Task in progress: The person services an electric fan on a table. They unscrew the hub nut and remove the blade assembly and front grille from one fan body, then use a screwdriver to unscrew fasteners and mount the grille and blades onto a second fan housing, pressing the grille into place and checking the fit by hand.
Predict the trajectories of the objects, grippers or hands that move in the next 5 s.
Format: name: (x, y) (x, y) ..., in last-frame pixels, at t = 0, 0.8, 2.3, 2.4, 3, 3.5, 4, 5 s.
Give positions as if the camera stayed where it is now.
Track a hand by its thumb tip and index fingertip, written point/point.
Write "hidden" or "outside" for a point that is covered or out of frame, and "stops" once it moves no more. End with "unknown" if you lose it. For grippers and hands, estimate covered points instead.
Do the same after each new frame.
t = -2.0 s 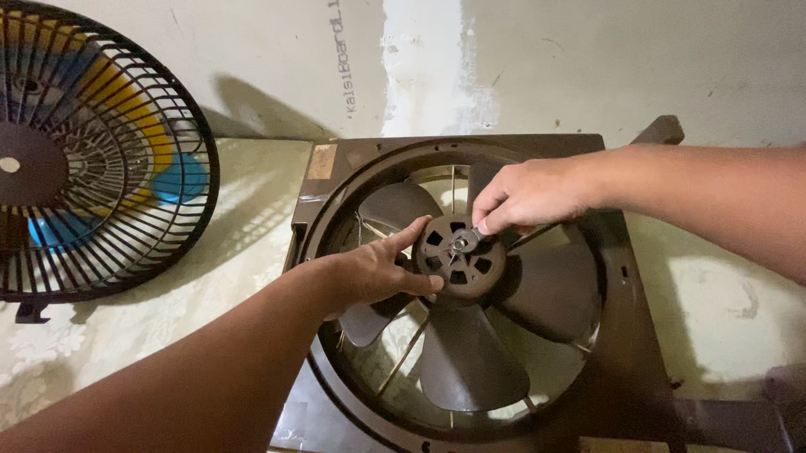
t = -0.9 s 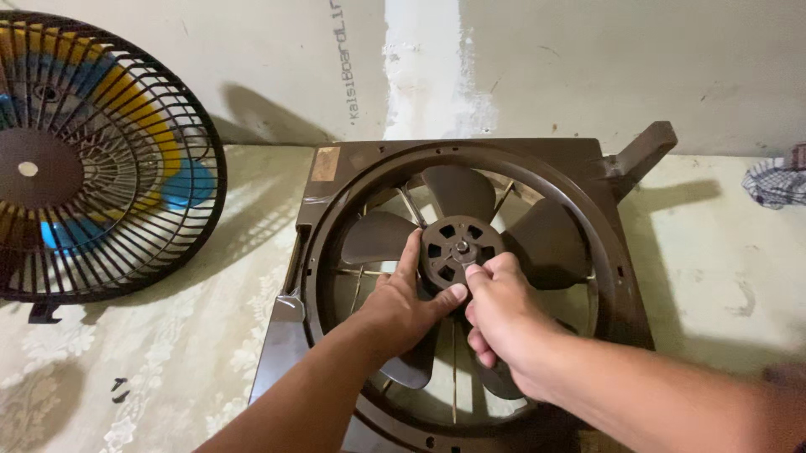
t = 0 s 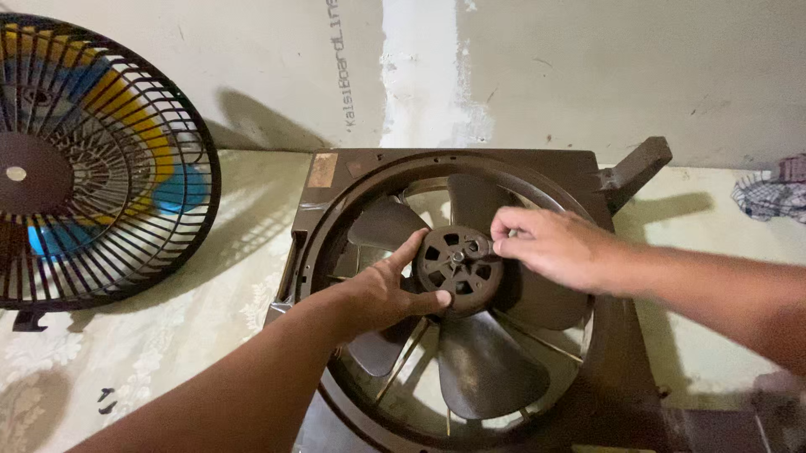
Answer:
dark metal wrench: (491, 249) (488, 259) (485, 242) (484, 241) (465, 321) (522, 316) (490, 239) (495, 309)
right hand: (493, 245)/(501, 251) (476, 260)/(486, 266) (481, 249)/(486, 243) (480, 251)/(486, 246) (456, 269)/(467, 293) (486, 289)/(492, 304) (480, 237)/(478, 237) (469, 266)/(476, 290)

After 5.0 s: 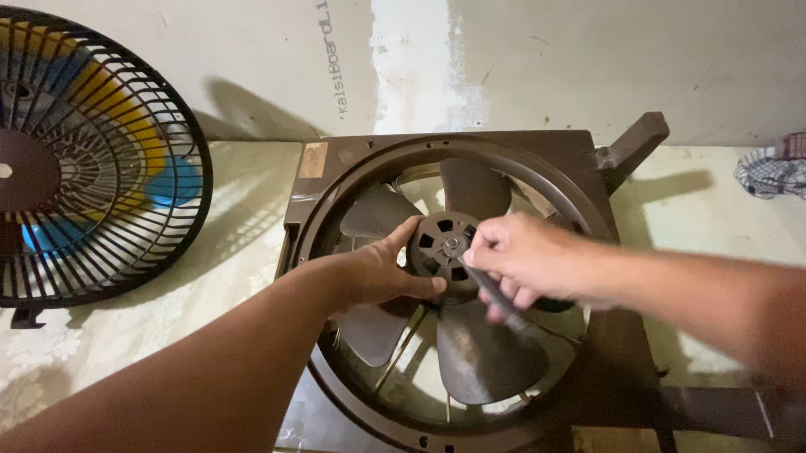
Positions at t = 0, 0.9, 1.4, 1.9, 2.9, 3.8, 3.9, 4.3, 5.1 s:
dark metal wrench: (494, 294) (491, 231) (471, 232) (483, 239) (523, 250) (532, 253) (536, 269) (472, 316) (509, 229)
right hand: (466, 252)/(474, 276) (482, 222)/(479, 220) (465, 230)/(458, 226) (472, 238)/(474, 237) (501, 242)/(495, 239) (489, 243)/(489, 245) (493, 249)/(491, 251) (465, 275)/(474, 285) (496, 226)/(491, 225)

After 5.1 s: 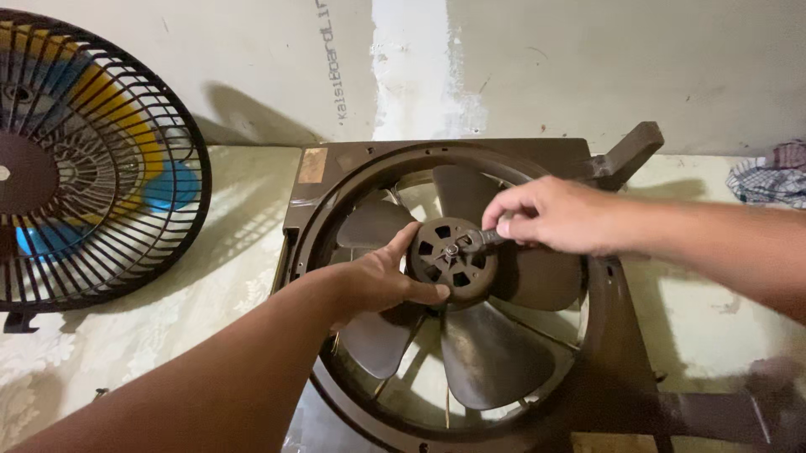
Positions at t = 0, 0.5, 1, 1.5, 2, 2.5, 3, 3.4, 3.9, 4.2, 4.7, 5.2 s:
dark metal wrench: (506, 235) (493, 237) (508, 304) (475, 324) (504, 228) (480, 230) (473, 234) (483, 239) (502, 298) (483, 313) (478, 315) (479, 306)
right hand: (493, 232)/(488, 231) (482, 237)/(481, 240) (470, 268)/(474, 276) (459, 284)/(463, 302) (497, 227)/(487, 228) (473, 231)/(464, 231) (466, 233)/(458, 232) (472, 239)/(463, 233) (468, 270)/(479, 276) (459, 268)/(474, 294) (459, 265)/(462, 289) (461, 262)/(466, 285)

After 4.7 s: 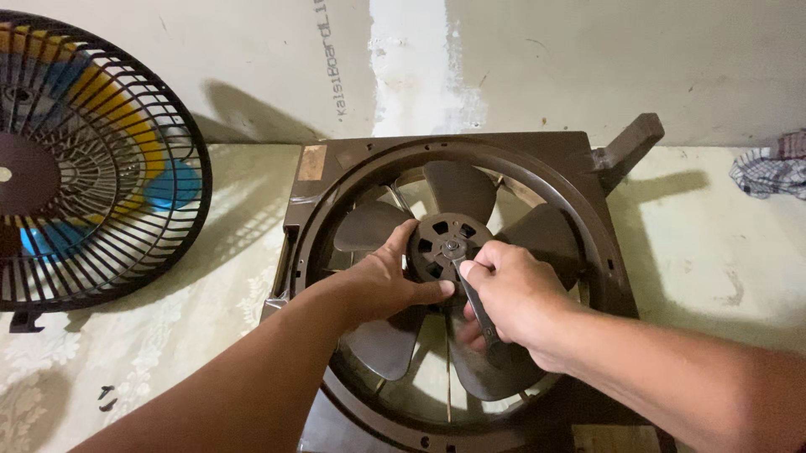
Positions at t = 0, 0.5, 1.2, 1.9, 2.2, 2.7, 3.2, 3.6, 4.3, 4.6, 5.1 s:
dark metal wrench: (480, 310) (481, 301) (512, 306) (579, 276) (675, 284) (805, 352) (792, 363) (760, 370) hidden hidden hidden
brown five-blade fan rotor: (450, 253) (451, 248) (445, 240) (461, 240) (437, 256) stops
left hand: (454, 295)/(410, 220) (451, 290)/(405, 220) (451, 295)/(411, 228) (483, 258)/(448, 198) (528, 251)/(498, 248) (689, 260)/(656, 262) (743, 270)/(702, 269) (729, 287)/(688, 285) (744, 282)/(701, 276) (702, 231)/(667, 232) (536, 169)/(499, 225)
right hand: (461, 260)/(464, 285) (463, 257)/(468, 280) (495, 284)/(493, 291) (566, 268)/(556, 256) (664, 274)/(644, 255) outside/(788, 330) (794, 372)/(783, 359) (780, 393)/(759, 375) (793, 326)/(757, 299) (722, 245)/(694, 240) (584, 158)/(601, 219)

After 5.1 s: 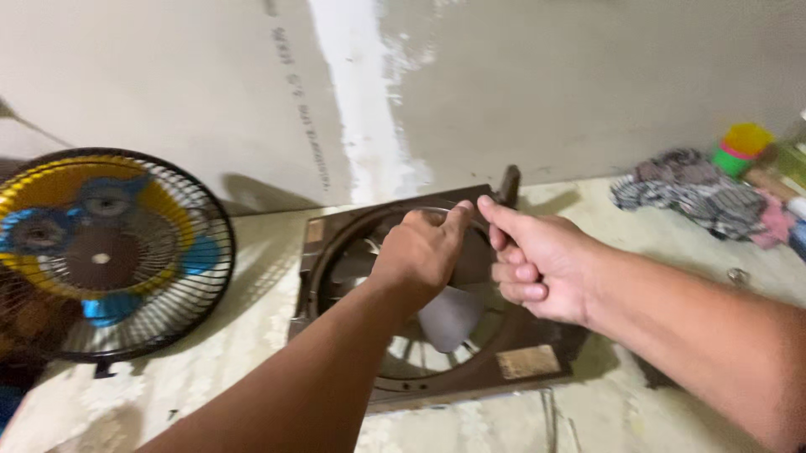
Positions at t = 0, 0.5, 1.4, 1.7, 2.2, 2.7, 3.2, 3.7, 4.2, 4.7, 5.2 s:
round dark fan grille: (103, 255) (103, 255) (103, 255) (103, 255) (103, 255) (103, 255) (113, 262) (126, 263) (117, 264) (86, 275) (40, 265)
left hand: (461, 211)/(448, 251) (346, 188)/(356, 216) (205, 185)/(235, 196) (169, 188)/(193, 193) (134, 205)/(153, 206) (122, 198)/(126, 198) (164, 189)/(152, 174) (155, 218)/(154, 190) (173, 230)/(158, 180) (169, 240)/(140, 149) (144, 216)/(79, 132)
right hand: (488, 200)/(504, 238) (382, 195)/(397, 227) (247, 191)/(237, 223) (214, 191)/(203, 219) (185, 205)/(187, 220) (166, 194)/(174, 209) (196, 177)/(203, 194) (204, 187)/(206, 199) (213, 189)/(215, 201) (219, 199)/(224, 210) (262, 202)/(264, 216)

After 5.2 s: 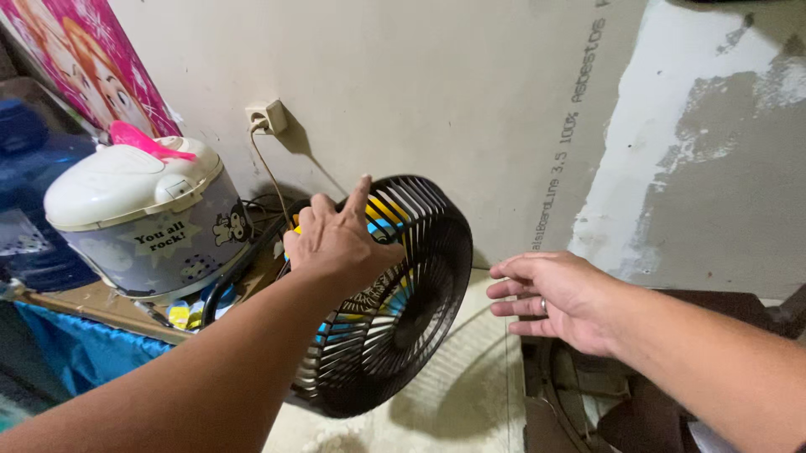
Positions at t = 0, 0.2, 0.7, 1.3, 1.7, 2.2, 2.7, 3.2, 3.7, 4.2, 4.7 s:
round dark fan grille: (380, 299) (408, 277) (500, 274) (567, 244) (612, 240) (684, 266) (701, 287) (672, 310) (657, 339) (649, 357) (665, 362)
left hand: (398, 257)/(363, 175) (404, 230)/(345, 153) (405, 208)/(345, 222) (440, 231)/(448, 246) (501, 231)/(479, 248) (510, 210)/(518, 244) (547, 253)/(489, 253) (528, 287)/(503, 286) (533, 338)/(488, 329) (545, 358)/(498, 344) (558, 377)/(495, 357)
right hand: (502, 264)/(492, 276) (535, 276)/(519, 285) (622, 289)/(623, 286) (667, 245)/(651, 264) (761, 248)/(746, 279) outside outside (785, 293)/(798, 316) (768, 320)/(758, 326) (762, 342)/(769, 346) (777, 338)/(758, 335)

